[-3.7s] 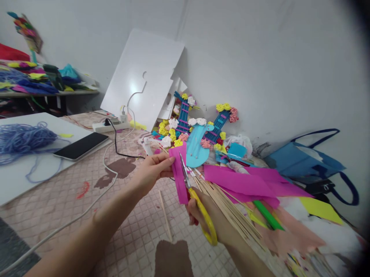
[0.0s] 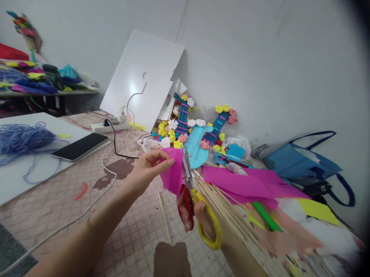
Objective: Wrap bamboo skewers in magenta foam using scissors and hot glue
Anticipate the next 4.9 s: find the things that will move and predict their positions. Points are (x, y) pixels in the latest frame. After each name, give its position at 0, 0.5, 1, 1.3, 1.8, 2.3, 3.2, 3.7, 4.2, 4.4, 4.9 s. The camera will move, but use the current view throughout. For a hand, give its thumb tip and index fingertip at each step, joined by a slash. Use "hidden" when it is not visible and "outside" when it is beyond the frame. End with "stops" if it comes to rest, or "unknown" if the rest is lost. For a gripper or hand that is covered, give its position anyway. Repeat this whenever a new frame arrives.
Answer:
yellow and red scissors: (193, 192) (194, 191) (193, 190) (193, 190) (203, 179) (233, 168) (227, 196) (231, 200) stops
narrow magenta foam strip: (168, 171) (168, 177) (166, 181) (166, 183) (168, 187) (180, 187) (165, 205) (140, 210) (154, 212) (150, 212) (156, 211)
wider magenta foam offcut: (177, 174) (179, 178) (179, 181) (179, 182) (183, 184) (225, 176) stops
short bamboo skewer: (165, 217) (165, 217) (165, 217) (165, 217) (165, 217) (165, 217) (165, 217) (164, 214) (173, 208) (154, 217) (155, 212)
left hand: (174, 161)/(170, 165) (178, 164)/(174, 168) (179, 165)/(175, 169) (179, 165)/(175, 169) (180, 167)/(175, 171) (184, 173)/(179, 177) (174, 187)/(170, 191) (156, 197)/(154, 197) (165, 204)/(168, 203) (152, 200)/(154, 200) (149, 210)/(148, 212)
right hand: (202, 202)/(181, 209) (201, 200)/(182, 207) (192, 202)/(181, 206) (195, 200)/(183, 206) (185, 190)/(192, 187) (229, 173)/(230, 171) (229, 195)/(229, 190) (169, 220)/(169, 220) (192, 214)/(189, 217) (172, 215)/(169, 218) (167, 204)/(165, 206)

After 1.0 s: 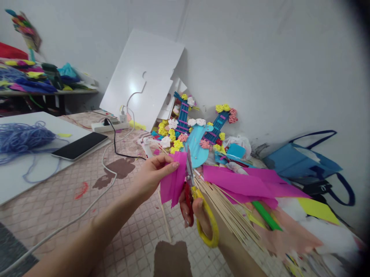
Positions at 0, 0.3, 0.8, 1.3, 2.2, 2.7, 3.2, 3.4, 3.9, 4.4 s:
yellow and red scissors: (193, 189) (193, 189) (203, 179) (233, 168) (227, 195) (231, 199) stops
narrow magenta foam strip: (166, 181) (166, 182) (168, 187) (180, 187) (165, 204) (140, 209) (155, 212) (150, 212) (156, 210) (157, 210)
wider magenta foam offcut: (179, 180) (179, 181) (183, 184) (225, 175) stops
short bamboo skewer: (165, 216) (165, 216) (165, 216) (165, 216) (165, 216) (164, 213) (173, 208) (154, 216) (155, 212) (156, 208)
left hand: (179, 165)/(175, 168) (179, 165)/(175, 168) (181, 166)/(175, 170) (184, 173)/(179, 177) (174, 186)/(170, 190) (156, 196)/(154, 196) (165, 204)/(168, 202) (152, 199)/(154, 199) (150, 209)/(148, 211) (146, 211)/(148, 217)
right hand: (193, 201)/(181, 206) (195, 199)/(183, 205) (185, 189)/(192, 186) (229, 172)/(230, 170) (229, 195)/(229, 189) (169, 220)/(169, 219) (192, 213)/(189, 217) (172, 214)/(169, 217) (167, 203)/(165, 206) (146, 157)/(151, 155)

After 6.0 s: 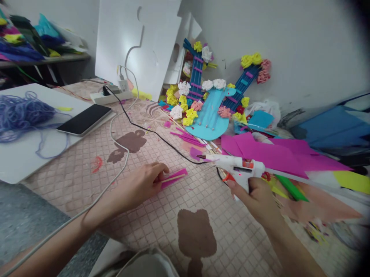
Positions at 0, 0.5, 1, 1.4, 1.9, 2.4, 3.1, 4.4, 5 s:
narrow magenta foam strip: (168, 180) (180, 197) (178, 186) (168, 177) (173, 183) (178, 201) (179, 200) (180, 203) (177, 199)
short bamboo skewer: (169, 181) (178, 196) (179, 183) (168, 174) (174, 181) (182, 195) (184, 198) (183, 200) (179, 195)
white hot glue gun: (238, 168) (241, 168) (239, 169) (229, 174) (234, 170) (234, 170) (234, 170) (232, 171) (219, 176)
left hand: (159, 181)/(167, 179) (168, 188)/(176, 200) (176, 181)/(181, 185) (163, 177)/(166, 176) (164, 180)/(174, 184) (182, 190)/(180, 198) (184, 188)/(178, 193) (181, 198)/(179, 201) (173, 211)/(184, 203)
right hand: (228, 180)/(234, 191) (231, 180)/(237, 192) (229, 181)/(236, 192) (223, 187)/(226, 193) (227, 182)/(228, 186) (227, 181)/(232, 188) (227, 180)/(228, 184) (224, 181)/(229, 189) (215, 189)/(214, 188)

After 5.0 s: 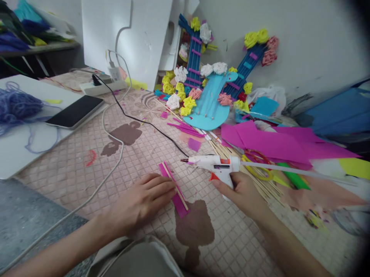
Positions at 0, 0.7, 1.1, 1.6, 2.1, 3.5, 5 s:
white hot glue gun: (217, 166) (210, 171) (206, 172) (201, 170) (198, 169) (202, 168) (197, 170)
right hand: (213, 179)/(213, 179) (207, 185)/(206, 181) (204, 185)/(201, 177) (198, 184)/(194, 171) (195, 182)/(192, 170) (200, 182)/(196, 169) (195, 181)/(191, 173)

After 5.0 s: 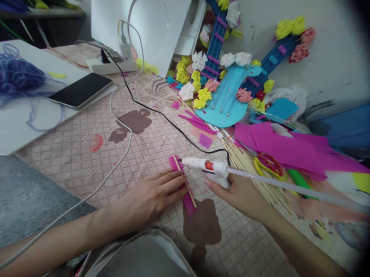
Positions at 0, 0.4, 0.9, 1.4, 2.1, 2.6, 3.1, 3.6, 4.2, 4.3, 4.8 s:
white hot glue gun: (210, 168) (209, 166) (208, 163) (209, 163) (211, 164) (208, 158) (211, 163) (216, 171) (222, 181) (224, 182) (230, 191)
right hand: (207, 179)/(202, 171) (207, 178)/(202, 168) (205, 175)/(199, 162) (207, 175)/(198, 161) (208, 177)/(200, 166) (205, 171)/(196, 159) (208, 177)/(199, 163) (214, 185)/(206, 176) (222, 196)/(213, 188) (223, 196)/(214, 190) (230, 206)/(222, 203)

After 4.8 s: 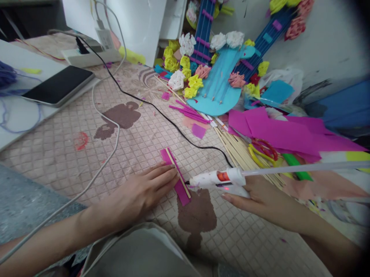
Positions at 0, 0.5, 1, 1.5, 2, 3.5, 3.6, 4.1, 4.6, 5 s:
white hot glue gun: (223, 179) (228, 187) (234, 192) (235, 125) (166, 81) (154, 112) stops
left hand: (165, 192)/(183, 182) (163, 191)/(183, 182) (163, 190)/(182, 182) (159, 192)/(180, 182) (163, 190)/(180, 181) (164, 190)/(185, 181) (163, 187)/(184, 180) (161, 178)/(172, 173) (159, 171)/(174, 164) (159, 169)/(174, 162)
right hand: (223, 194)/(215, 192) (232, 203)/(230, 202) (237, 206)/(238, 206) (229, 137)/(226, 138) (163, 99)/(166, 97) (207, 165)/(201, 156) (206, 169)/(201, 159) (196, 186)/(184, 171) (189, 187)/(178, 176) (188, 186)/(179, 176)

